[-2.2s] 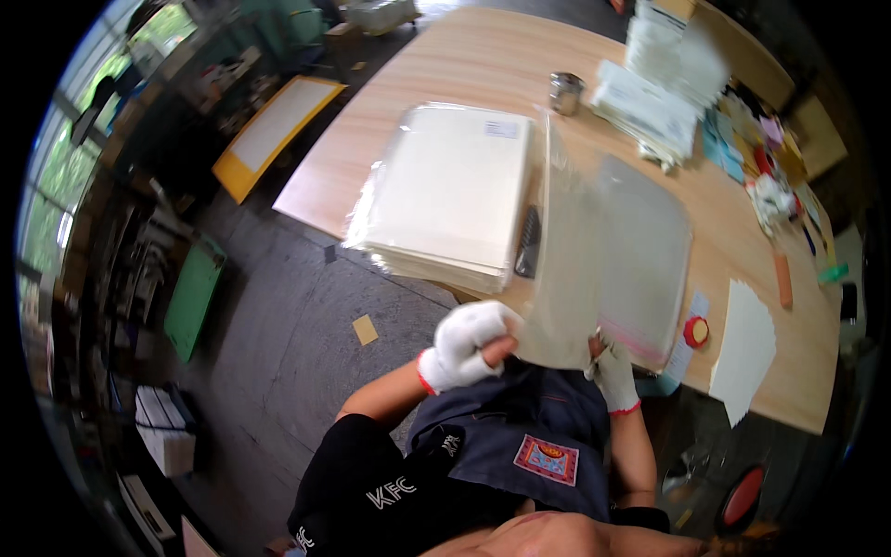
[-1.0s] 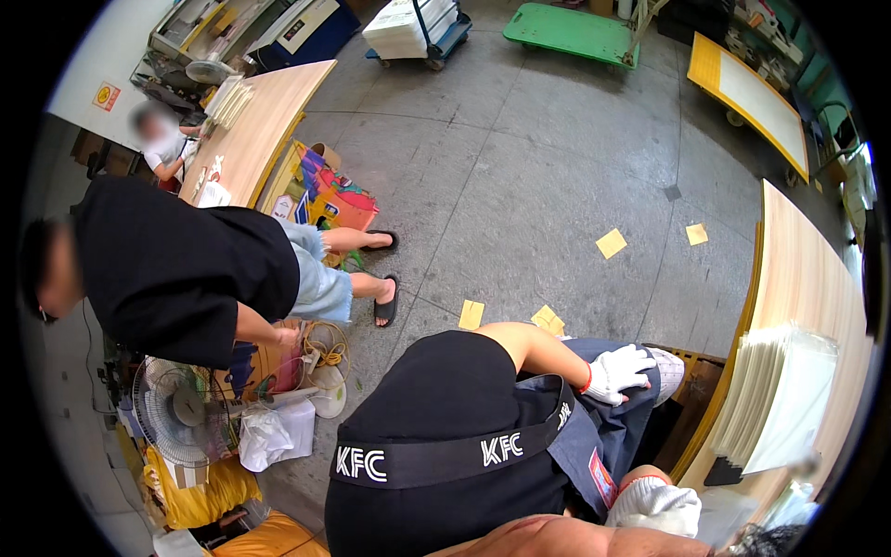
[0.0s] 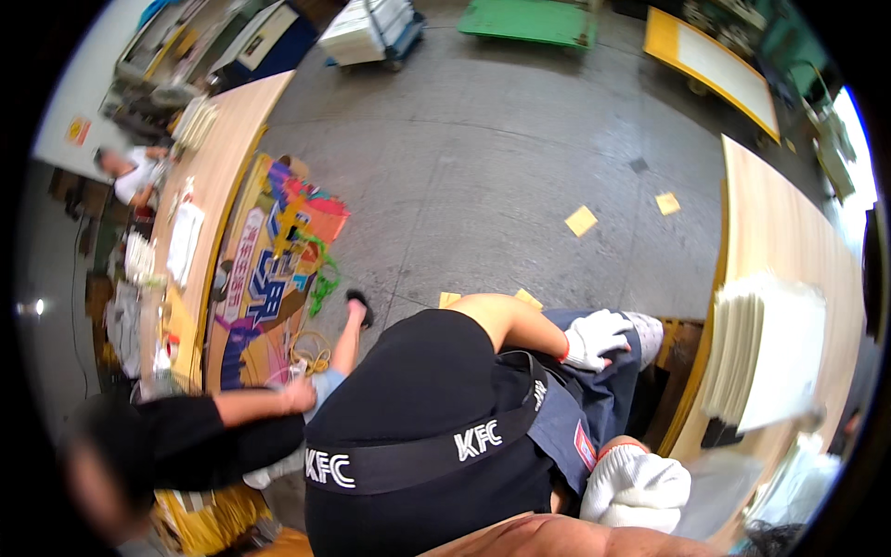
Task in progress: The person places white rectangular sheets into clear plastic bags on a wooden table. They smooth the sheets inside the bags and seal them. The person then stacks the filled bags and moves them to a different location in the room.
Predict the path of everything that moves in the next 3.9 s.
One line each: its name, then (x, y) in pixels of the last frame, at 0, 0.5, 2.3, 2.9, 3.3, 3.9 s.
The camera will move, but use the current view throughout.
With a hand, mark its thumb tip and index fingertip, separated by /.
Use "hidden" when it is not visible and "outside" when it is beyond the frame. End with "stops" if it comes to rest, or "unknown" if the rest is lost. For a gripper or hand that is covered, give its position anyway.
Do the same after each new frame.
white rectangular sheet: hidden outside outside (614, 527) (623, 523) (625, 535)
clear plastic bag: (721, 490) (721, 490) (721, 490) (702, 502) (707, 499) (702, 516)
left hand: (606, 363)/(627, 348) (604, 363)/(627, 353) (680, 458)/(685, 467) (691, 448)/(691, 459) (690, 451)/(693, 459) (677, 473)/(682, 493)
right hand: (670, 418)/(675, 407) (538, 503)/(563, 490) outside (553, 537)/(566, 529) (553, 526)/(560, 522) (562, 531)/(566, 525)

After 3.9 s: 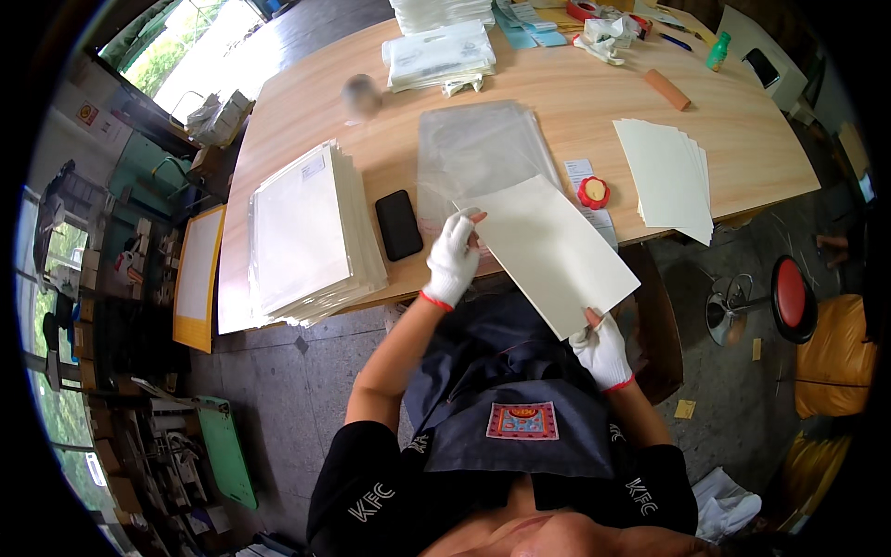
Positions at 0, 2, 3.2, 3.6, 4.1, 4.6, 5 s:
white rectangular sheet: (550, 253) (508, 218) (485, 219) stops
clear plastic bag: (484, 174) (510, 226) (485, 222) stops
small white label: hidden hidden hidden hidden hidden (564, 209) (493, 173)
left hand: (468, 240)/(481, 219) (456, 303)/(462, 308) (533, 274)/(540, 246) (588, 250)/(594, 224) (585, 245)/(590, 222) (580, 291)/(593, 268) (471, 319)/(481, 317)
right hand: (592, 308)/(584, 310) (662, 335)/(665, 336) (610, 249)/(620, 255) (607, 271)/(615, 251) (611, 262)/(617, 259) (580, 204)/(581, 200) (504, 162)/(505, 161)

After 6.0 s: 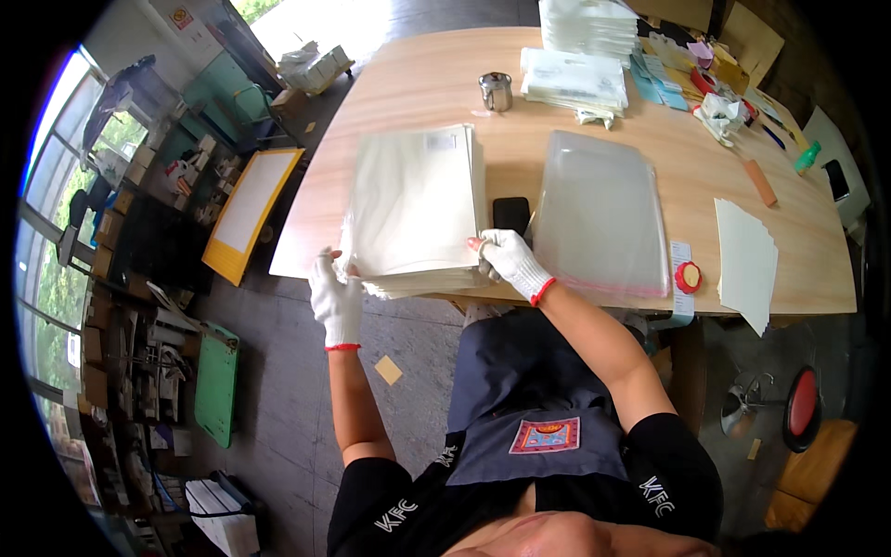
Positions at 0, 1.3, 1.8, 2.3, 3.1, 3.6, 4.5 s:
white rectangular sheet: (746, 262) (746, 262) (746, 262) (729, 278) (626, 337) (636, 306) (590, 246)
clear plastic bag: (601, 216) (601, 216) (601, 216) (601, 216) (601, 209) (607, 208) (588, 251)
left hand: (353, 271)/(337, 253) (508, 193)/(520, 150) (565, 306)/(587, 289) (585, 276)/(590, 254) (564, 259)/(576, 250) (573, 274)/(590, 258) (572, 334)/(575, 338)
right hand: (473, 239)/(481, 258) (724, 316)/(730, 307) (725, 302)/(729, 300) (748, 323)/(736, 324) (680, 368)/(672, 357) (667, 355)/(663, 355) (617, 332)/(607, 320)

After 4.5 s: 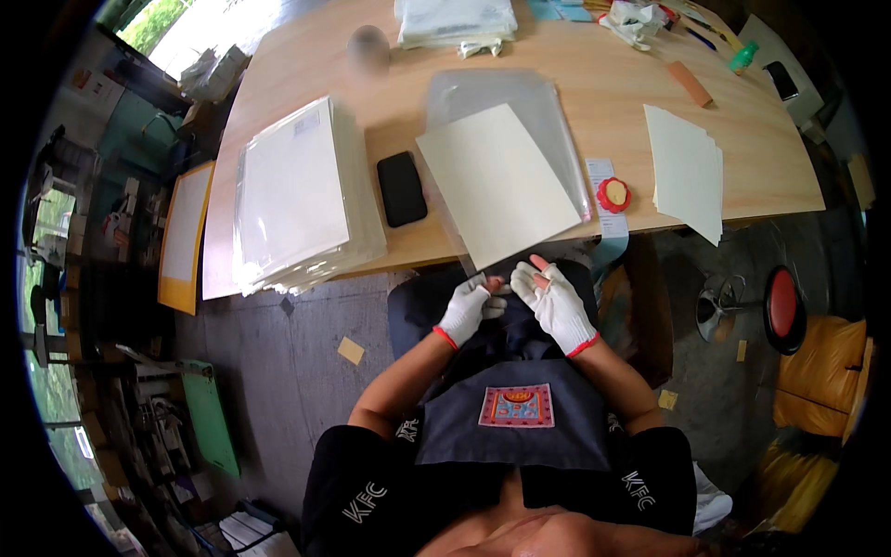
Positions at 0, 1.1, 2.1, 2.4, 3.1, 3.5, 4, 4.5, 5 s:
white rectangular sheet: (496, 182) (500, 194) (485, 202) (485, 194) stops
clear plastic bag: (496, 188) (502, 202) (483, 206) (484, 197) stops
red round stamp: (614, 194) (614, 194) (614, 194) (608, 194) (627, 139) stops
blue strip of white labels: (613, 220) (613, 220) (613, 220) (613, 220) (668, 199) (687, 280) (699, 284) (710, 235) (577, 152)
left hand: (495, 281)/(501, 283) (447, 288)/(448, 286) (438, 273)/(427, 260) (580, 264)/(591, 235) (605, 266)/(613, 242) (633, 295)/(637, 291) (635, 271)/(636, 263) (597, 236)/(595, 203) (540, 190)/(546, 187)
right hand: (543, 269)/(531, 258) (653, 313)/(655, 317) (602, 231)/(611, 227) (607, 213)/(623, 187) (614, 264)/(615, 258) (639, 304)/(649, 301) (681, 298)/(687, 293) (619, 254)/(642, 210) (570, 209)/(570, 183)

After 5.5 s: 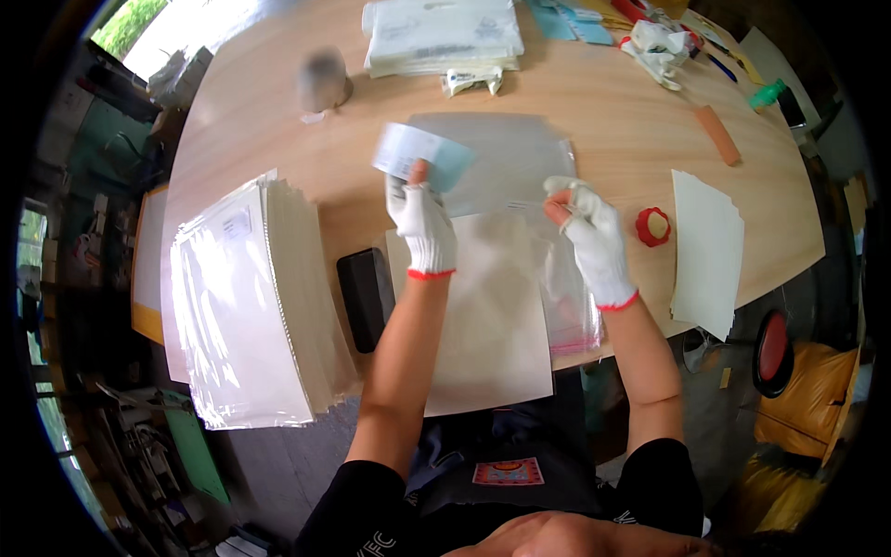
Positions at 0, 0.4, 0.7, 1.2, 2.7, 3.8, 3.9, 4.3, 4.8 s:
blue strip of white labels: (423, 156) (419, 166) (443, 155) (458, 167) (452, 179) (451, 179) (453, 178) (450, 181) (495, 186)
small white label: (526, 209) (497, 237) (498, 233) (498, 233) (498, 233) (498, 233) (498, 233) (498, 233) hidden
small white label: hidden hidden hidden hidden hidden (513, 166) (513, 165) (512, 163) (499, 255)
clear plastic bag: (494, 188) (494, 188) (494, 188) (494, 188) (494, 188) (494, 188) (494, 188) (511, 196) (507, 228)
left hand: (424, 167)/(418, 155) (415, 170)/(413, 163) (447, 167)/(440, 157) (472, 177)/(474, 174) (448, 176)/(448, 172) (447, 176)/(448, 171) (447, 176)/(448, 171) (441, 175)/(449, 170) (495, 190)/(494, 181)
right hand: (543, 222)/(545, 213) (513, 228)/(518, 224) (520, 212)/(525, 180) (513, 199)/(513, 189) (542, 144)/(544, 111) (526, 152)/(542, 139) (526, 151)/(542, 140) (538, 169)/(540, 161) (533, 262)/(537, 248)

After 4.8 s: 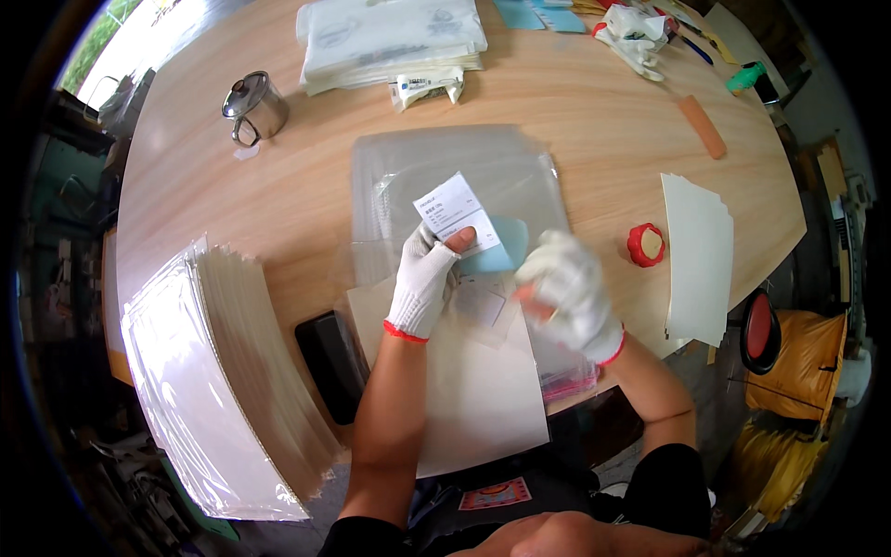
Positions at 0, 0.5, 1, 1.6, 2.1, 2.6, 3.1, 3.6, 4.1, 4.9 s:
blue strip of white labels: (468, 227) (473, 247) (486, 242) (485, 241) (486, 243) (484, 242) (482, 262) (466, 273) (494, 255) (510, 257)
small white label: hidden hidden (546, 139) (536, 194) (526, 197) (527, 192) (529, 193) (499, 309) stops
small white label: hidden hidden hidden hidden hidden hidden hidden hidden (479, 230) (509, 217)
clear plastic bag: (487, 285) (506, 301) (506, 301) (506, 301) (506, 301) (506, 301) (506, 301) hidden hidden hidden
clear plastic bag: (452, 160) (452, 160) (452, 160) (452, 160) (452, 160) (452, 160) (473, 198) (501, 285) (482, 298) (482, 298)
left hand: (467, 229)/(464, 215) (467, 226)/(472, 227) (462, 224)/(467, 223) (462, 224)/(467, 223) (462, 225)/(467, 224) (462, 225)/(469, 222) (465, 240)/(474, 232) (427, 249)/(447, 242) (482, 235)/(484, 240) (490, 256)/(498, 229)
right hand: (518, 311)/(522, 296) (505, 258)/(514, 251) (557, 210)/(553, 166) (558, 182)/(558, 182) (544, 185)/(547, 178) (544, 183)/(552, 173) (558, 183)/(558, 181) (520, 333)/(526, 329) (513, 248)/(516, 233) (523, 201)/(529, 194)

